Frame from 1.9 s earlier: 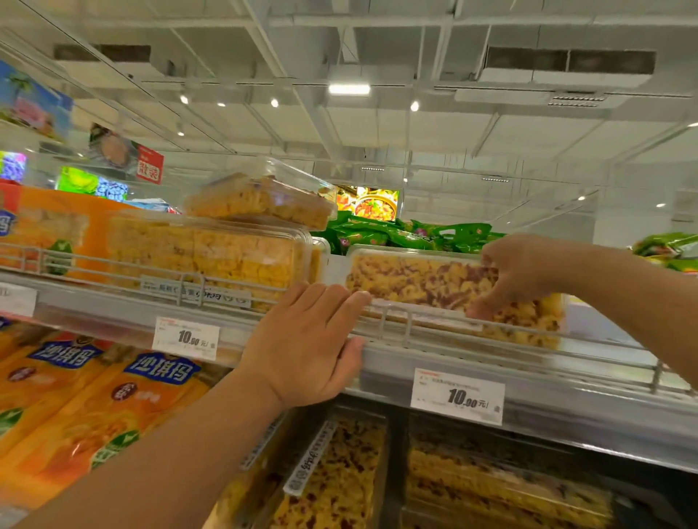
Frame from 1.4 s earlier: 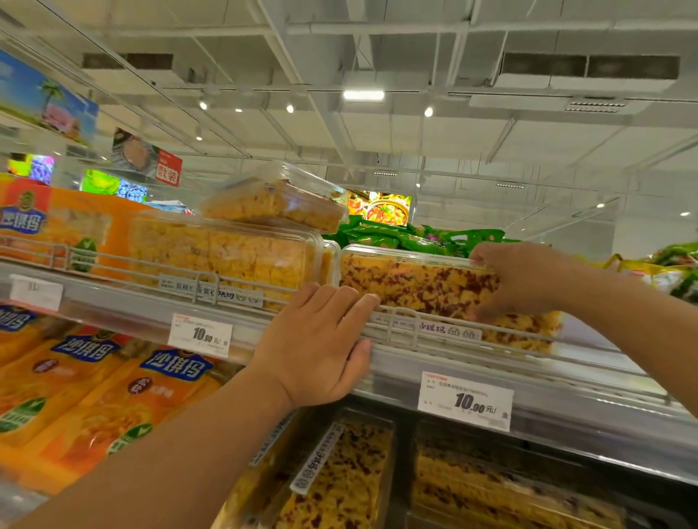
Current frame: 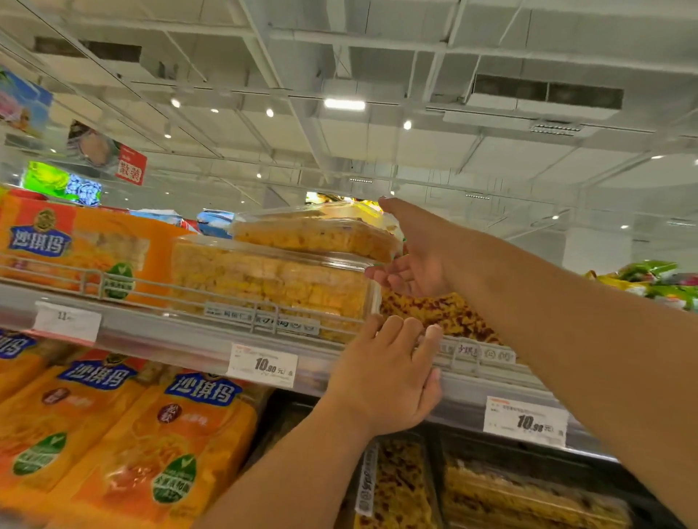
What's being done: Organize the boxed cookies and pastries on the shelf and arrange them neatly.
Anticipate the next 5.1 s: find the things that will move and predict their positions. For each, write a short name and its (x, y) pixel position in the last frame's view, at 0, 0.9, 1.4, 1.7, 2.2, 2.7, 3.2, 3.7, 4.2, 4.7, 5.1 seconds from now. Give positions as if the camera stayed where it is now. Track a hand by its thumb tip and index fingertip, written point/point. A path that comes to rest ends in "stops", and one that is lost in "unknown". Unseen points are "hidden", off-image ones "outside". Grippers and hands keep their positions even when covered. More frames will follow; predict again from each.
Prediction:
clear box of cranberry sachima: (316, 232) (497, 243) (548, 284) (525, 296) (512, 318) (498, 326) (496, 328) stops
clear box of cranberry sachima: (395, 482) (395, 482) (395, 482) (395, 482) (395, 482) (395, 482) (395, 482) (395, 482) (395, 482) (402, 527) outside
left hand: (437, 368)/(428, 328) (385, 286)/(408, 292) (454, 291)/(428, 291) (431, 309)/(388, 296) (420, 311)/(389, 310) (419, 319)/(411, 272) (430, 329)/(421, 284) (471, 415)/(467, 370) outside/(364, 525) outside (430, 513)/(394, 437)
right hand: (374, 202)/(385, 255) (664, 242)/(626, 235) (681, 287)/(663, 258) (650, 301)/(637, 260) (624, 325)/(612, 286) (602, 337)/(596, 304) (596, 336)/(603, 294) (622, 420)/(630, 357) outside outside outside

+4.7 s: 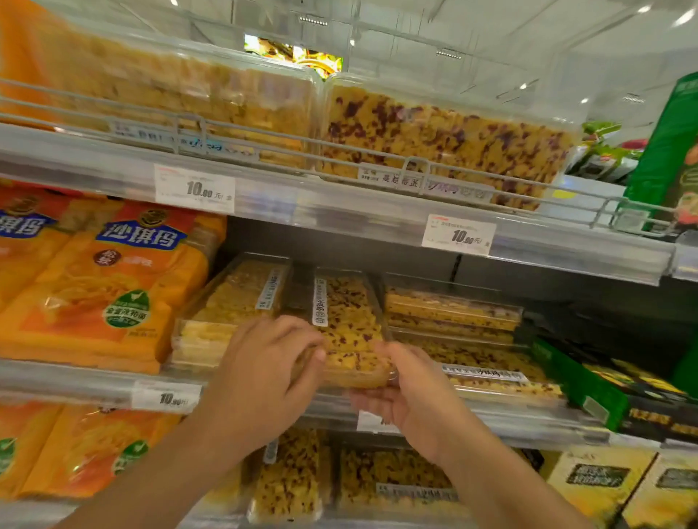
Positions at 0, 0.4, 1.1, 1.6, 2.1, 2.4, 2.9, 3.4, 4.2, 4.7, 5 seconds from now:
clear box of cranberry sachima: (347, 327) (429, 326) (467, 329) (474, 333) (475, 339) (476, 340) (476, 339) (466, 341) stops
clear box of almond sachima: (231, 309) (231, 309) (231, 309) (231, 309) (231, 309) (231, 309) (231, 309) (231, 309) (228, 305) (243, 306) (282, 308)
left hand: (323, 347)/(327, 340) (370, 313)/(341, 261) (407, 341)/(382, 311) (419, 357)/(390, 309) (418, 361)/(388, 311) (419, 364)/(389, 310) (422, 372)/(387, 299) (388, 367)/(367, 321) (200, 321)/(229, 343) (195, 320)/(188, 301) (188, 333)/(194, 293)
right hand: (369, 346)/(375, 344) (537, 353)/(520, 322) (567, 337)/(550, 303) (573, 347)/(549, 307) (572, 351)/(558, 314) (571, 363)/(556, 317) (570, 365)/(540, 300) (508, 345)/(466, 276) (227, 358)/(213, 308) (272, 306)/(267, 250) (323, 301)/(304, 258)

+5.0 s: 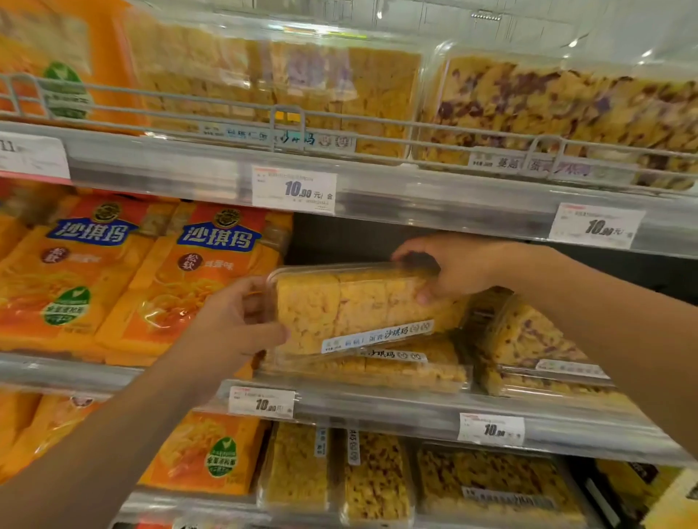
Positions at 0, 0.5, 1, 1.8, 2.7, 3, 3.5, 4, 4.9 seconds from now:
clear box of cranberry sachima: (374, 477) (374, 477) (374, 477) (374, 477) (374, 477) (372, 471) (398, 501) (499, 511) (505, 476)
left hand: (284, 340)/(286, 299) (273, 308)/(265, 259) (284, 329)/(260, 260) (319, 425)/(323, 383) outside/(311, 488) outside/(294, 486) (323, 518)/(329, 467) (421, 476)/(409, 452) (433, 472)/(419, 440)
right hand: (414, 301)/(388, 255) (400, 307)/(387, 264) (400, 313)/(387, 265) (431, 403)/(415, 381) (393, 524)/(412, 491) (386, 487)/(382, 501) outside outside/(573, 504) (588, 498)/(574, 469)

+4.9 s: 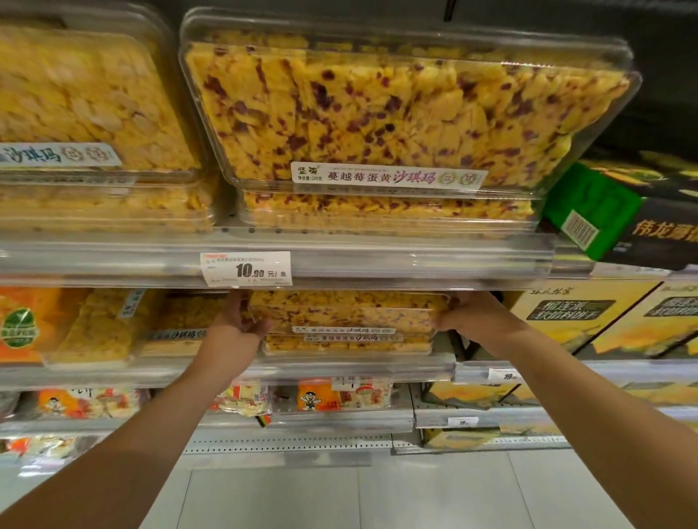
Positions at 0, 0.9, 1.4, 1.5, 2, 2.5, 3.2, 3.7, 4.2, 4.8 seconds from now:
clear box of cranberry sachima: (347, 316) (349, 317) (327, 315) stops
clear box of almond sachima: (104, 325) (104, 325) (104, 325) (104, 325) (104, 325) (111, 318) (178, 307) (179, 307) (192, 306) (199, 306)
left hand: (269, 320)/(256, 291) (265, 332)/(258, 301) (169, 363)/(174, 357) (141, 373)/(148, 373) (69, 340)/(99, 356) (57, 352)/(55, 359) (60, 328)/(57, 300) (54, 312)/(49, 283) (63, 317)/(57, 292) (61, 318)/(57, 290)
right hand: (429, 328)/(427, 303) (415, 331)/(420, 295) (260, 317)/(271, 289) (204, 329)/(204, 291) (98, 383)/(92, 334) (25, 424)/(50, 357) (196, 305)/(229, 295) (192, 309)/(216, 299) (213, 304)/(221, 294) (216, 303)/(218, 301)

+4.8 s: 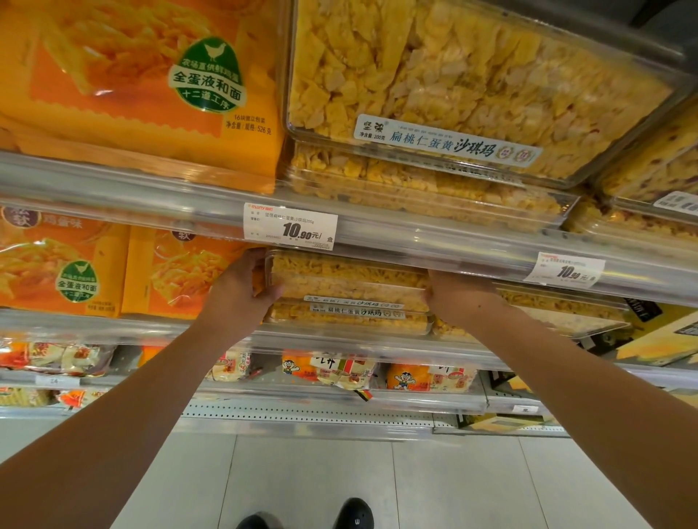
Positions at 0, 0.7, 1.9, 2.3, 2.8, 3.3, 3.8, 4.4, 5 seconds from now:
left hand: (282, 285)/(273, 256) (312, 309)/(301, 279) (272, 277)/(281, 245) (360, 331)/(367, 309) (684, 319)/outside outside outside outside outside
right hand: (425, 288)/(429, 286) (459, 330)/(463, 287) (437, 294)/(432, 262) (489, 325)/(491, 283) outside outside outside outside unknown

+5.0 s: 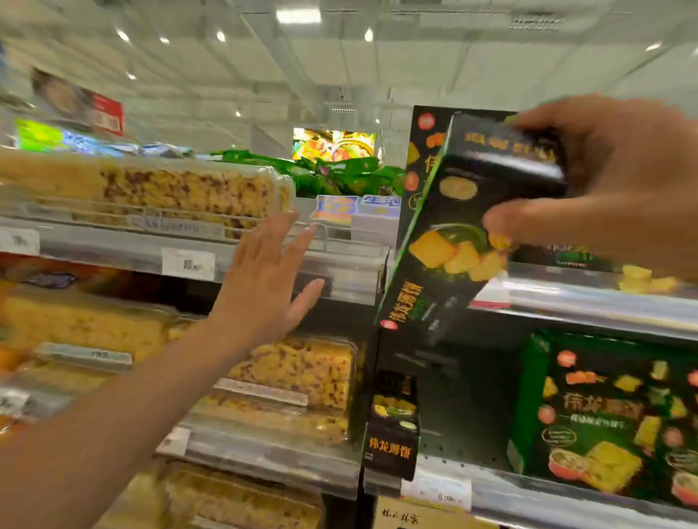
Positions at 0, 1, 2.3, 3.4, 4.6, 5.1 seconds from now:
black and green cracker box: (464, 224) (325, 181) (317, 170) stops
black and green cracker box: (393, 425) (393, 425) (394, 420) (367, 140) (365, 172) (365, 172)
left hand: (320, 280)/(307, 230) (321, 263)/(308, 216) (347, 259)/(348, 223) (331, 267)/(327, 225) (328, 266)/(327, 223) (392, 253)/(388, 228)
right hand: (483, 217)/(477, 135) (323, 125)/(333, 126) (381, 460)/(380, 386) (367, 72)/(371, 54) (375, 123)/(385, 90) (438, 160)/(446, 109)

